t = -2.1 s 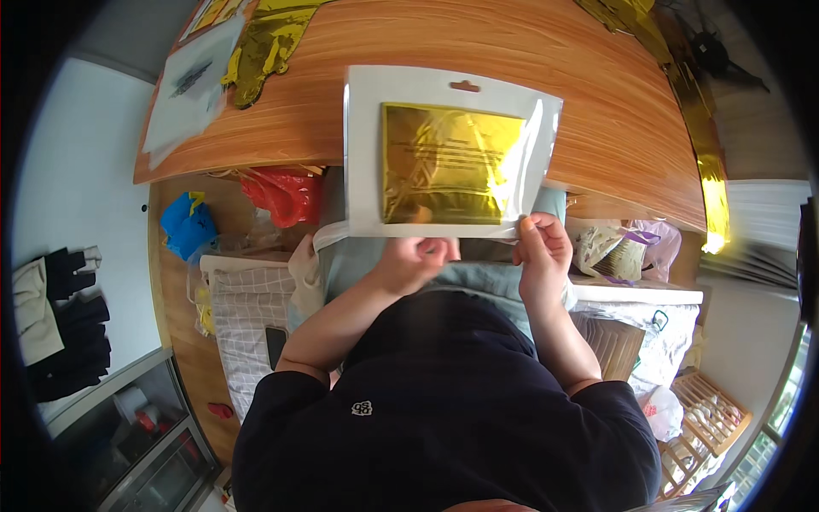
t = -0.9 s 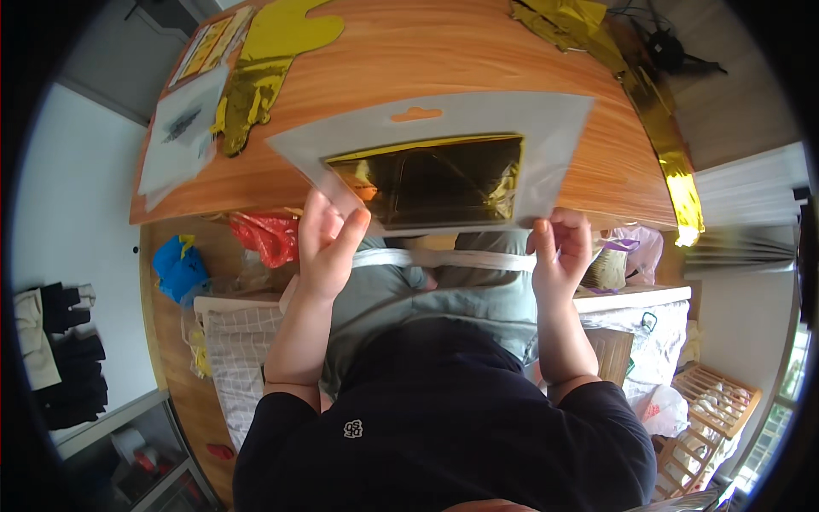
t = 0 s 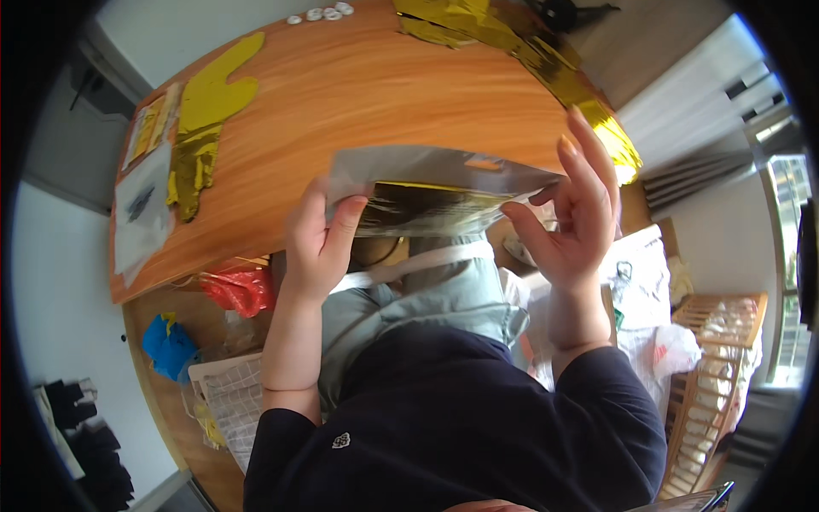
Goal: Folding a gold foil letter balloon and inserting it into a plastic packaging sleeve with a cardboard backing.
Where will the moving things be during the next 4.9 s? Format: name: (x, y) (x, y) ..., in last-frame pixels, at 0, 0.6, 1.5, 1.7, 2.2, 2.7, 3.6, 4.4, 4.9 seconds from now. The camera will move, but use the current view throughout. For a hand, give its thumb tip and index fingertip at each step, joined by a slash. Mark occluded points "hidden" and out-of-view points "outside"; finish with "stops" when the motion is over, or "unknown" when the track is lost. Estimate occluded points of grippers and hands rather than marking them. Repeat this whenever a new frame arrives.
clear sleeve packed with folded gold balloon: (433, 198) (606, 322) (591, 318) (590, 319) (591, 319) (599, 321) hidden hidden hidden
left hand: (351, 192)/(349, 175) (394, 274)/(412, 254) (404, 289)/(413, 275) (409, 286)/(416, 273) (403, 289)/(410, 274) (399, 289)/(407, 273) (334, 326)/(334, 311) (310, 302)/(312, 299) (304, 310)/(305, 307)
right hand: (505, 196)/(548, 139) (628, 321)/(632, 316) (589, 308)/(593, 319) (588, 302)/(593, 315) (585, 305)/(591, 320) (605, 294)/(608, 309) (296, 347)/(305, 332) (346, 272)/(351, 267) (342, 277)/(336, 274)

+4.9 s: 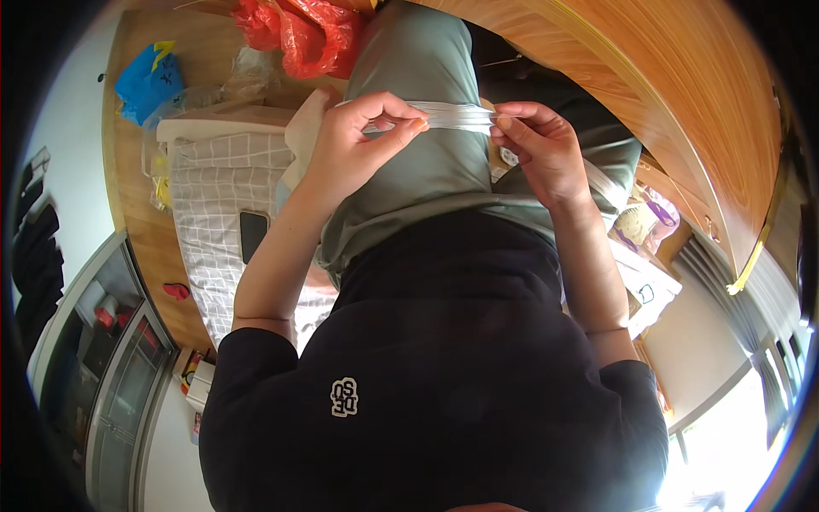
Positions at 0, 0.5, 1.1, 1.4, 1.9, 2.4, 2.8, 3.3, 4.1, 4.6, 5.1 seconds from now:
thin clear plastic strip: (461, 115) (385, 96) (286, 85) (337, 73) (407, 82) (403, 89) (397, 93) (395, 92) (385, 74) (329, 57) hidden
left hand: (417, 124)/(419, 119) (296, 46)/(287, 51) (321, 88)/(296, 72) (375, 110)/(359, 88) (377, 96)/(372, 92) (369, 95)/(367, 87) (364, 95)/(363, 84) (359, 93)/(359, 83) (294, 53)/(253, 51) (305, 80)/(292, 76) (318, 61)/(284, 42)
right hand: (507, 119)/(497, 107) (455, 79)/(449, 68) (306, 87)/(292, 82) (364, 52)/(340, 43) (439, 71)/(439, 63) (437, 85)/(437, 76) (435, 101)/(434, 91) (429, 108)/(428, 91) (430, 78)/(428, 64) (371, 54)/(363, 40) (332, 56)/(321, 30)

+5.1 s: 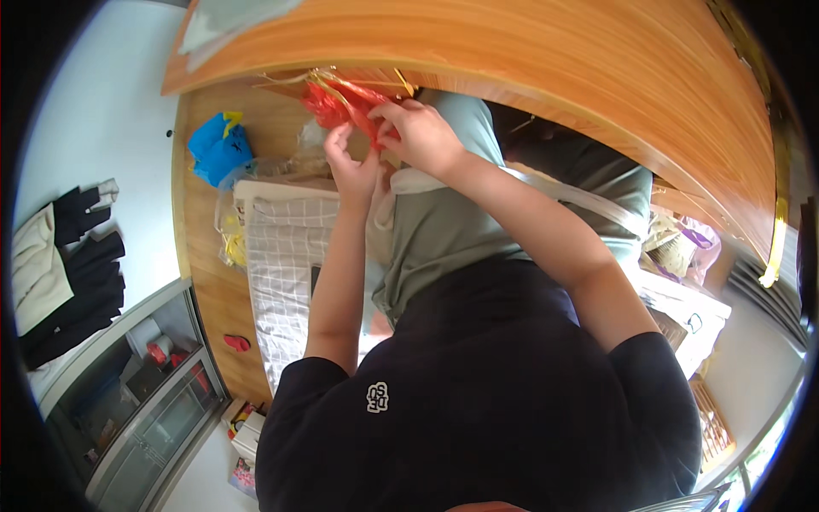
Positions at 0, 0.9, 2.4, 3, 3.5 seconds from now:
left hand: (375, 140)/(347, 124) (383, 147)/(356, 122) (485, 174)/(477, 138) (599, 282)/(600, 242) unknown
right hand: (386, 136)/(375, 115) (374, 150)/(374, 120) (437, 160)/(430, 136) (481, 158)/(474, 143) (656, 233)/(662, 225)

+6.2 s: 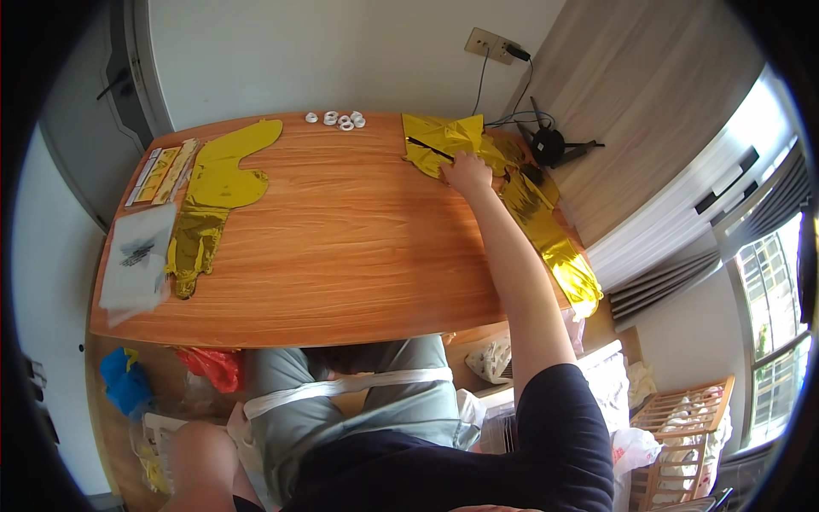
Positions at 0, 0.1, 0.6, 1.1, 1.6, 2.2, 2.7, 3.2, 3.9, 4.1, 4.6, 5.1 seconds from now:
gold foil letter A balloon: (480, 151) (480, 150) (436, 115) (470, 151) (461, 152) (458, 154) (477, 99) (551, 77) (586, 153) (590, 289) (442, 300) (369, 247)
right hand: (436, 165)/(458, 157) (442, 164)/(463, 156) (434, 161)/(425, 107) (432, 173)/(436, 150) (420, 171)/(425, 152) (454, 131)/(454, 134) (527, 56)/(524, 59) (603, 29)/(601, 30) (603, 160)/(588, 133) (598, 258)/(569, 228) (479, 236)/(458, 198) (419, 206)/(419, 169)

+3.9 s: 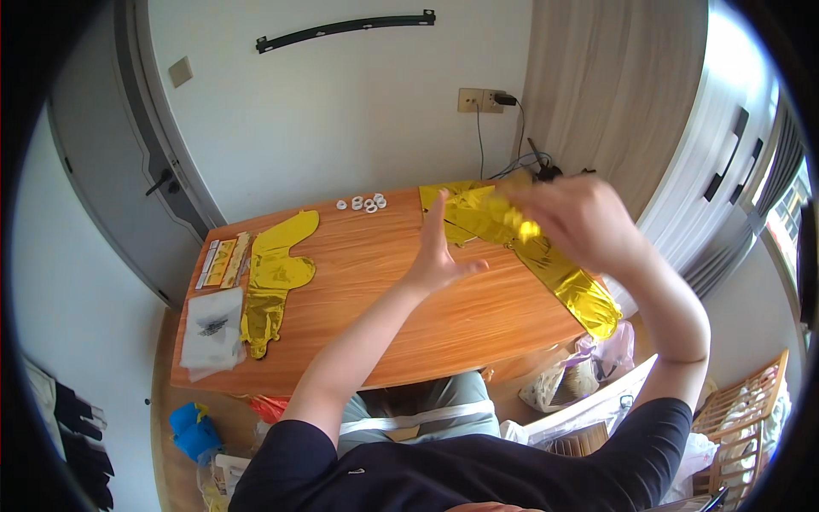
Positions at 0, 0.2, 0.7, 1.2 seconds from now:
gold foil letter A balloon: (514, 215) (508, 330) (433, 347) (396, 310)
left hand: (483, 255)/(438, 193) (471, 343)/(479, 282) (438, 381)/(435, 331) (360, 309)/(344, 273)
right hand: (531, 215)/(513, 197) (507, 308)/(486, 289) (443, 300)/(434, 271) (430, 269)/(426, 237)

